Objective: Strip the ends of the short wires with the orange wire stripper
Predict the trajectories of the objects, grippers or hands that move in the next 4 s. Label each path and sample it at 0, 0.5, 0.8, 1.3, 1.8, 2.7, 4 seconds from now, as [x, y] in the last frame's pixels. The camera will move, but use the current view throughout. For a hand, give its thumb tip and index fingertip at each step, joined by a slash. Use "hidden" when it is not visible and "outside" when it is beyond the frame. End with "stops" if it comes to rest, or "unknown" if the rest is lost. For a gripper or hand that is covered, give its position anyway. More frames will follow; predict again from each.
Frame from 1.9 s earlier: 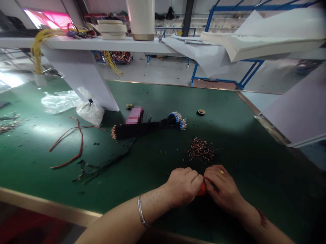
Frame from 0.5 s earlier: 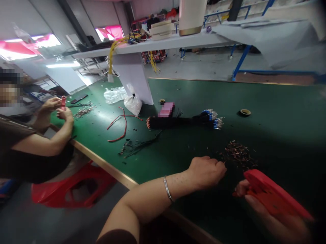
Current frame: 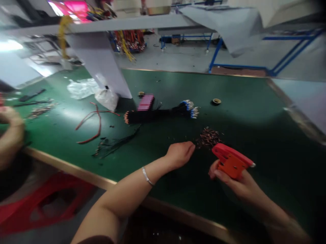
orange wire stripper: [232, 165] [219, 155] [217, 152] [217, 146] [229, 152] [222, 161] [226, 158]
short black wire: hidden [205, 153] [208, 154] [199, 146] [200, 146] [202, 152] [201, 150]
left hand: [194, 146]/[192, 151] [210, 158]/[207, 154] [212, 160]/[211, 155] [202, 148]/[202, 146] [198, 148]/[198, 148] [200, 153]/[201, 154] [199, 151]/[200, 151]
right hand: [212, 169]/[212, 170] [209, 166]/[209, 167] [208, 162]/[212, 155] [218, 165]/[208, 156] [230, 162]/[214, 162] [220, 178]/[206, 171] [217, 166]/[220, 175]

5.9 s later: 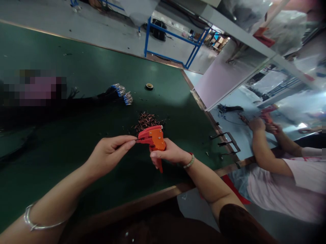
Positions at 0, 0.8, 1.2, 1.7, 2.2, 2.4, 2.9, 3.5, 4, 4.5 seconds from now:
orange wire stripper: [157, 140] [155, 139] [167, 128] [165, 134] [175, 121] [164, 127] [154, 127] [154, 130] [151, 136] [151, 138]
short black wire: [138, 140] [135, 138] [138, 138] [146, 147] [139, 140] [138, 139] [139, 140] [138, 140] [141, 143] [140, 144]
left hand: [139, 142]/[138, 140] [137, 141]/[136, 139] [136, 140]/[137, 139] [144, 150]/[146, 149] [135, 140]/[136, 140] [136, 140]/[137, 140] [136, 141]/[137, 140] [135, 141]/[138, 140] [139, 146]/[143, 144] [137, 146]/[142, 148]
right hand: [149, 156]/[153, 158] [144, 156]/[152, 155] [154, 145]/[154, 138] [148, 146]/[151, 142] [163, 129]/[166, 126] [156, 136]/[157, 132] [157, 137]/[156, 131] [148, 148]/[146, 142] [143, 158]/[142, 147] [142, 158]/[141, 149]

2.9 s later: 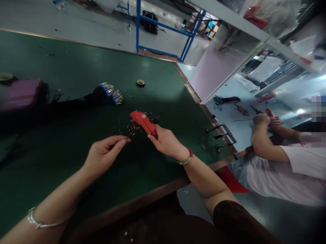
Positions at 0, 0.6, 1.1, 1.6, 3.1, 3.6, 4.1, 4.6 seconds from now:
orange wire stripper: [146, 125] [145, 128] [141, 134] [141, 137] [148, 128] [155, 128] [148, 132] [147, 136]
short black wire: [129, 140] [128, 139] [131, 143] [130, 144] [128, 140] [124, 133] [122, 132] [125, 136]
left hand: [126, 141]/[129, 139] [125, 141]/[128, 140] [128, 146]/[133, 143] [126, 146]/[133, 148] [125, 143]/[131, 143] [118, 137]/[125, 135] [117, 138]/[123, 134] [121, 140]/[124, 138]
right hand: [149, 135]/[149, 128] [138, 148]/[138, 141] [133, 158]/[133, 147] [132, 159]/[133, 149] [143, 139]/[142, 140] [146, 143]/[145, 141] [141, 146]/[141, 149] [139, 151]/[142, 156]

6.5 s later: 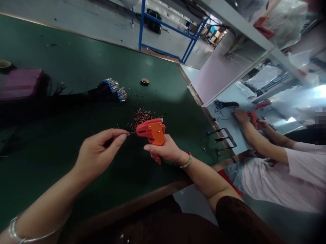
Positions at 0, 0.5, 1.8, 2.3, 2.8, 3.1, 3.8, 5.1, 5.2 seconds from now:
orange wire stripper: [156, 134] [154, 134] [153, 138] [152, 138] [154, 135] [158, 139] [144, 155] stops
short black wire: [130, 134] [130, 133] [132, 140] [132, 141] [133, 137] [126, 131] [141, 144] stops
left hand: [125, 136]/[128, 135] [125, 136]/[128, 134] [132, 142]/[131, 139] [134, 142]/[131, 140] [132, 139]/[131, 137] [125, 133]/[124, 132] [139, 147]/[139, 146] stops
right hand: [141, 148]/[152, 153] [145, 149]/[148, 149] [144, 155]/[149, 156] [141, 158]/[150, 156] [144, 154]/[146, 148] [153, 152]/[154, 141] [145, 143]/[143, 142] stops

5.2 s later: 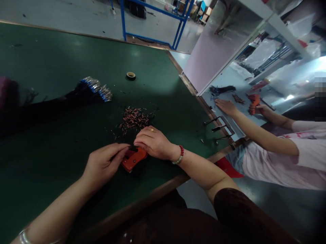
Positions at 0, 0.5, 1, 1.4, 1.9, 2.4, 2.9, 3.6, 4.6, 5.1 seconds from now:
orange wire stripper: [135, 159] [135, 159] [135, 159] [135, 159] [133, 155] [159, 129] [163, 117] [135, 122] [136, 126] [136, 127]
short black wire: [131, 146] [131, 144] [132, 143] [125, 137] [108, 131] [110, 133] [118, 125] [124, 130] stops
left hand: [127, 150]/[131, 148] [126, 148]/[130, 145] [126, 149]/[129, 146] [116, 145]/[121, 137] [105, 134]/[106, 131] [104, 135]/[106, 135] [114, 125]/[115, 126] [119, 132]/[122, 132] [119, 135]/[121, 135] [120, 136]/[123, 135]
right hand: [134, 144]/[134, 144] [136, 142]/[136, 141] [138, 137]/[138, 141] [145, 147]/[145, 128] [139, 161]/[142, 143] [160, 140]/[157, 131] [158, 130]/[150, 126] [126, 138]/[126, 134] [123, 143]/[124, 140] [122, 146]/[130, 144]

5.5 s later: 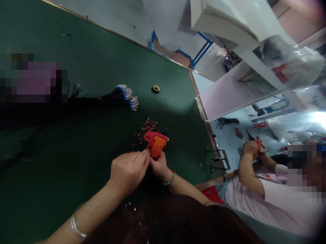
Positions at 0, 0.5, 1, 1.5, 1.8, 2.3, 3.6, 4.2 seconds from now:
orange wire stripper: [157, 145] [158, 145] [169, 143] [155, 144] [163, 144] [157, 145] [157, 146] [159, 144]
short black wire: [149, 150] [151, 151] [141, 138] [134, 137] [138, 139] [140, 141] [142, 142] [144, 141]
left hand: [148, 153]/[148, 153] [150, 154]/[149, 152] [135, 145]/[140, 139] [130, 140]/[134, 138] [134, 142]/[137, 140] [137, 144]/[139, 143] [139, 144]/[140, 143] [140, 145]/[142, 142]
right hand: [142, 154]/[148, 158] [145, 152]/[150, 160] [159, 150]/[157, 146] [159, 150]/[159, 148] [159, 155]/[155, 155] [150, 158]/[148, 159] [147, 158]/[149, 159] [147, 155]/[150, 156]

